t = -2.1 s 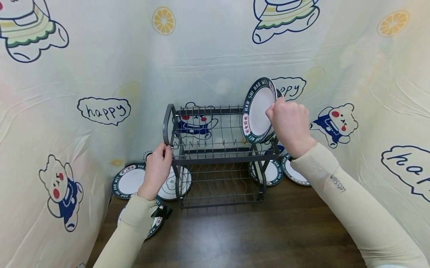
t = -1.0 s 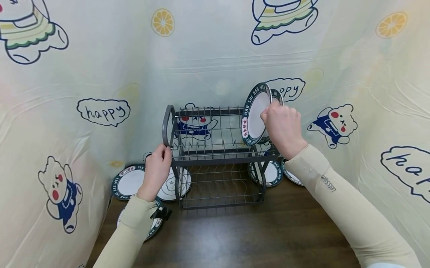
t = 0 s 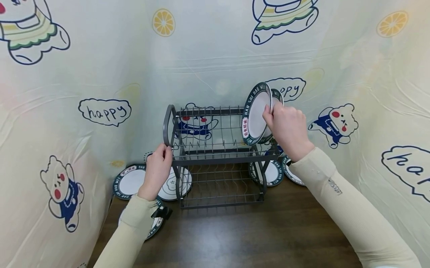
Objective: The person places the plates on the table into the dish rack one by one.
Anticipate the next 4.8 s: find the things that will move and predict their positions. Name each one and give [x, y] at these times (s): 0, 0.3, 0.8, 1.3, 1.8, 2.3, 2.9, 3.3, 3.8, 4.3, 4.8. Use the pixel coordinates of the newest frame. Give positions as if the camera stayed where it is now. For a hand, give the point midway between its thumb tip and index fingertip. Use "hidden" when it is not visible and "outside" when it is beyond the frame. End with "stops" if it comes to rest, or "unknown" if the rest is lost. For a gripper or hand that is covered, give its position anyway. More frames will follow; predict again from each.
right hand: [267, 114] [266, 114] [274, 117] [289, 130] [300, 146] [306, 158] [311, 165] [312, 168] [310, 171] [310, 176] [307, 180]

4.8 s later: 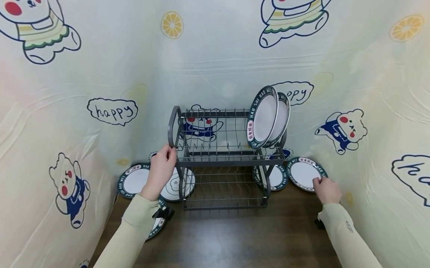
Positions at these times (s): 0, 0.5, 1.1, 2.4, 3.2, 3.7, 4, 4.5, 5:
right hand: [313, 185] [312, 189] [313, 192] [305, 196] [303, 196] [306, 198] unknown

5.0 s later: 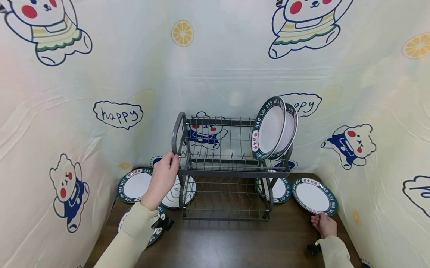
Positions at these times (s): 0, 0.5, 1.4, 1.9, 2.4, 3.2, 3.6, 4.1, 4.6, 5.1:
white plate with green lettered rim: [314, 197] [314, 200] [318, 198] [318, 198] [320, 197] [327, 190] [333, 184] [339, 179] [348, 172] [355, 159]
left hand: [170, 161] [170, 161] [170, 160] [169, 160] [170, 160] [169, 160] [168, 160] [168, 157] [169, 150] [169, 151]
right hand: [312, 216] [313, 220] [320, 221] [322, 221] [327, 221] [337, 214] [346, 210] [357, 206] [372, 199] [382, 187]

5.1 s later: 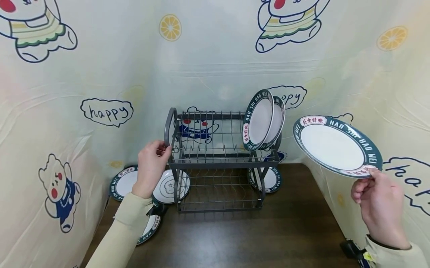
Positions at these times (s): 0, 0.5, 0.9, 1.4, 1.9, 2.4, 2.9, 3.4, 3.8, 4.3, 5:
white plate with green lettered rim: [337, 147] [338, 136] [334, 124] [323, 111] [308, 101] [288, 98] [277, 95] [266, 99] [259, 103] [252, 113] [247, 119]
right hand: [360, 170] [363, 158] [360, 147] [352, 130] [332, 119] [313, 110] [300, 101] [286, 102] [278, 105] [267, 111] [257, 114]

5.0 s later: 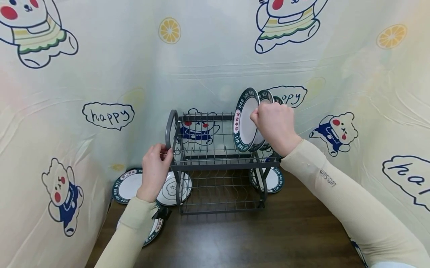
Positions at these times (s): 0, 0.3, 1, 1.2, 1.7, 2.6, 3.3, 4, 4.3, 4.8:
right hand: [257, 115] [256, 116] [256, 114] [255, 114] [255, 114] [268, 117] [283, 134] [291, 147] [293, 153] [292, 160]

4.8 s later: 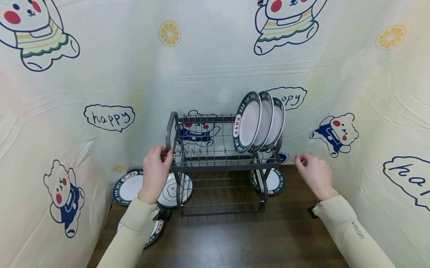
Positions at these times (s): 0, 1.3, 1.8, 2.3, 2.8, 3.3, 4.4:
right hand: [292, 161] [289, 176] [288, 181] [284, 186] [281, 190] [279, 194] [274, 196]

